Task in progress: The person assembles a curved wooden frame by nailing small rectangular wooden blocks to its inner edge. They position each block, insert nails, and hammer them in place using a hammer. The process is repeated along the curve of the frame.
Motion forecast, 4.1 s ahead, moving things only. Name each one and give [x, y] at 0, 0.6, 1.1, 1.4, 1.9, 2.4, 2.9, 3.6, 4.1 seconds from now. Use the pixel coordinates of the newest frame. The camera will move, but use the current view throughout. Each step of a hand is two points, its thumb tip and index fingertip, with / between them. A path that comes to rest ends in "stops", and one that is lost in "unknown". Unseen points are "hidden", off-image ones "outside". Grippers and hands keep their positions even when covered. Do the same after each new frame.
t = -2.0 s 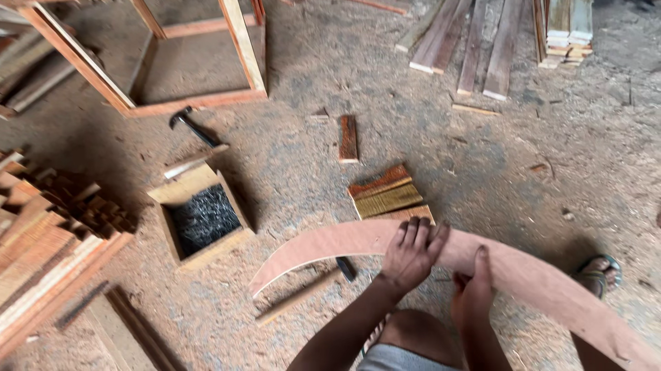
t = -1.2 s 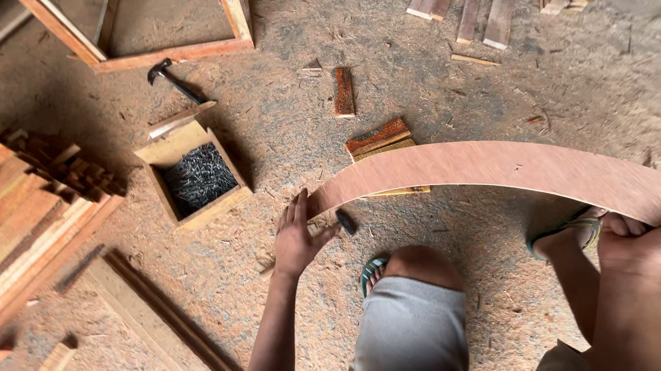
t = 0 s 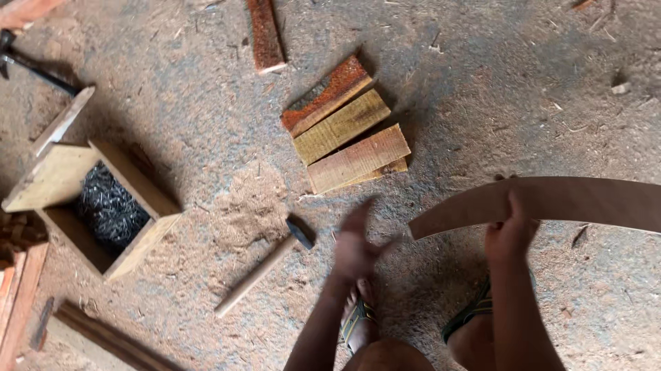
curved plywood strip: [615, 203] [598, 244] [608, 257] [637, 280] [638, 299] [651, 339] [627, 300] [525, 269] [530, 273]
pale tan wooden block: [358, 160] [352, 165] [356, 170] [372, 177] [376, 244] [391, 248] [415, 216] [330, 287] [330, 283]
left hand: [398, 241]/[372, 199] [336, 191]/[296, 174] [329, 190]/[297, 173] [344, 199]/[330, 183] [368, 248]/[360, 229] [380, 282]/[371, 263] [405, 244]/[390, 233] [296, 317]/[296, 301] [306, 310]/[301, 292]
right hand: [515, 188]/[516, 185] [509, 217]/[523, 210] [501, 227]/[523, 238] [512, 235]/[529, 227] [557, 264]/[575, 271] [590, 290]/[575, 272] [574, 265]/[561, 249] [556, 272]/[543, 259] [550, 272]/[539, 255]

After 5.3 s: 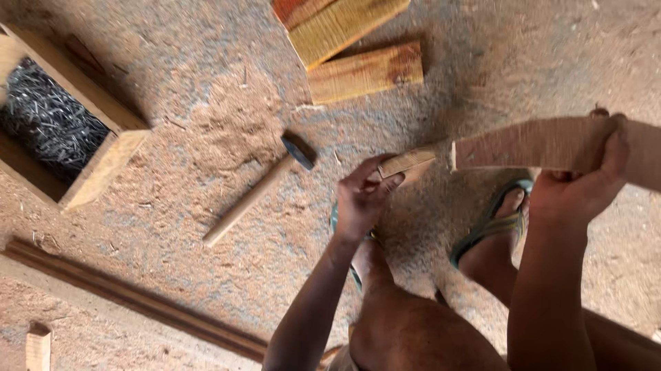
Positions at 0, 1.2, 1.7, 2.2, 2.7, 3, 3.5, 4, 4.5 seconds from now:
curved plywood strip: [635, 153] [636, 148] [641, 156] outside [639, 167] [621, 141] outside [591, 127] [553, 128]
pale tan wooden block: [409, 165] [398, 176] stops
yellowish wooden block: [346, 26] [358, 43] [330, 115] [350, 148] [332, 164] [334, 163] [335, 161] [337, 160] [325, 161]
left hand: [400, 178]/[392, 155] [320, 82]/[315, 69] [263, 131]/[266, 124] [279, 155]/[288, 148] [324, 176]/[314, 159] [334, 179]/[328, 158] [337, 179]/[332, 160] [357, 168]/[347, 147] [357, 169]/[344, 144]
right hand: [623, 135]/[607, 124] [581, 124]/[583, 113] [607, 133]/[604, 118] [629, 152]/[613, 130] [555, 134]/[556, 118] [530, 118]/[528, 109] [637, 122]/[620, 103] [498, 104]/[490, 91] [469, 109]/[469, 98]

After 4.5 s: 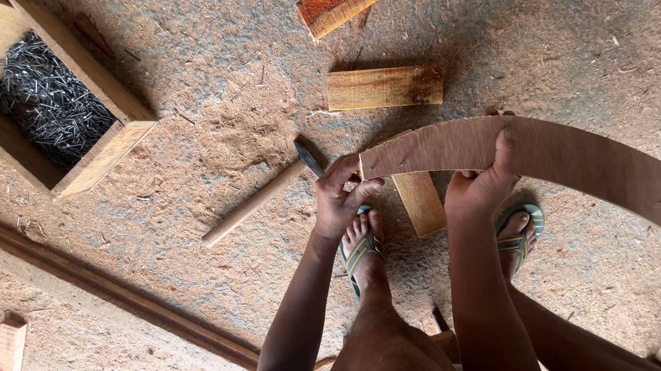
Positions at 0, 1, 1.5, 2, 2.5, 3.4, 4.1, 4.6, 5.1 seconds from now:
curved plywood strip: [594, 163] [580, 172] [575, 172] [557, 178] [551, 175] [559, 184] [566, 150] [555, 137] [547, 128]
left hand: [382, 184]/[370, 158] [372, 188]/[367, 168] [374, 187]/[360, 168] [369, 180]/[364, 174] [365, 176]/[361, 168] [375, 180]/[365, 165] [374, 184]/[361, 174] [376, 185]/[363, 175] [369, 188]/[362, 178]
right hand: [507, 135]/[504, 123] [439, 149]/[434, 143] [436, 147]/[438, 127] [438, 145]/[440, 125] [440, 146]/[443, 126] [439, 147]/[444, 129] [429, 138]/[438, 125] [431, 133]/[434, 117] [425, 133]/[430, 119]

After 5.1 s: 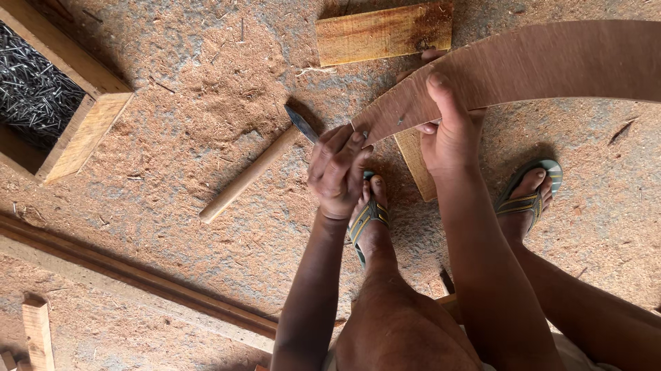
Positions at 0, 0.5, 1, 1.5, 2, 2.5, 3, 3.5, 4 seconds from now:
curved plywood strip: [584, 60] [579, 61] [575, 56] [561, 72] [556, 65] [566, 78] [575, 86] [562, 85] [558, 91]
left hand: [371, 148]/[362, 137] [371, 152]/[363, 147] [370, 150]/[365, 139] [379, 146]/[372, 140] [374, 144]/[368, 142] [372, 150]/[366, 144] [374, 151]/[364, 136] [372, 147]/[363, 150] [348, 152]/[350, 147]
right hand: [433, 79]/[439, 61] [438, 80]/[443, 59] [437, 78]/[438, 55] [448, 82]/[448, 60] [441, 83]/[442, 60] [449, 87]/[451, 68] [445, 89]/[452, 69] [444, 88]/[444, 67] [446, 90]/[446, 71]

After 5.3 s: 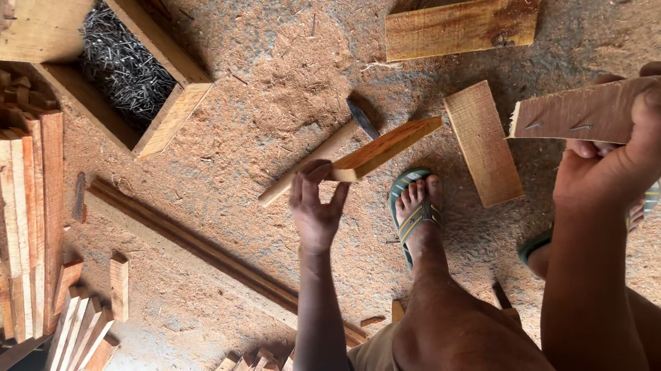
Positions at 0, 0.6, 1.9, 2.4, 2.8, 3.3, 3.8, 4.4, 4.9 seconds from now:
curved plywood strip: [615, 111] [641, 119] outside outside [655, 88] outside outside outside [660, 87]
yellowish wooden block: [384, 149] [378, 156] [425, 140] [419, 140] [413, 125] [415, 127] hidden hidden hidden
left hand: [349, 175]/[330, 165] [336, 185]/[342, 171] [440, 154]/[431, 121] [431, 155]/[413, 132] [426, 147]/[413, 130] [425, 148]/[412, 131] [432, 151]/[426, 131] [430, 149]/[422, 146] [430, 152]/[424, 143]
right hand: [637, 107]/[627, 101] [610, 110]/[614, 92] [538, 91]/[546, 69] [524, 94]/[545, 71] [520, 93]/[536, 71] [519, 93]/[536, 69] [517, 94]/[526, 73] [519, 89]/[528, 67] [521, 86]/[525, 66]

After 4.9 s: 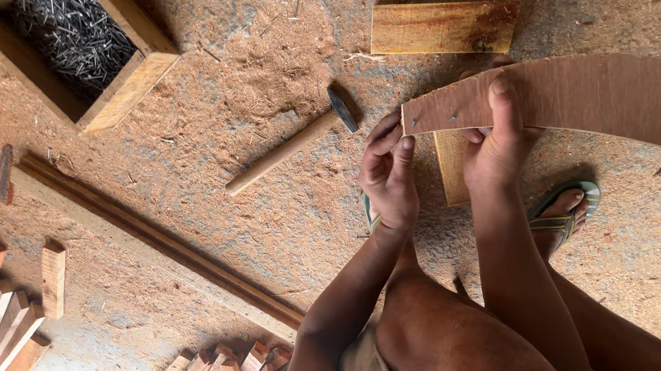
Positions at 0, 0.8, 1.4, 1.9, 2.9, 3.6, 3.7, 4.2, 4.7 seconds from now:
curved plywood strip: [620, 95] [612, 89] [629, 97] [636, 97] outside [657, 106] [657, 108] [653, 110] outside
yellowish wooden block: hidden [386, 121] [402, 127] [394, 123] hidden hidden hidden hidden hidden
wooden-handled hammer: [289, 147] [289, 147] [289, 147] [289, 147] [295, 184] [311, 164] [298, 151] [247, 160] [319, 170]
left hand: [410, 143]/[404, 134] [418, 138]/[412, 126] [409, 139]/[402, 137] [340, 140]/[344, 134] [296, 222]/[274, 185] [295, 216]/[275, 176] [285, 212]/[260, 170] [267, 209]/[236, 176] [305, 219]/[280, 185]
right hand: [500, 84]/[504, 66] [502, 84]/[510, 64] [497, 90]/[510, 68] [495, 85]/[505, 80] [479, 90]/[490, 74] [475, 89]/[486, 71] [476, 89]/[484, 73] [471, 96]/[480, 78] [472, 97]/[484, 80]

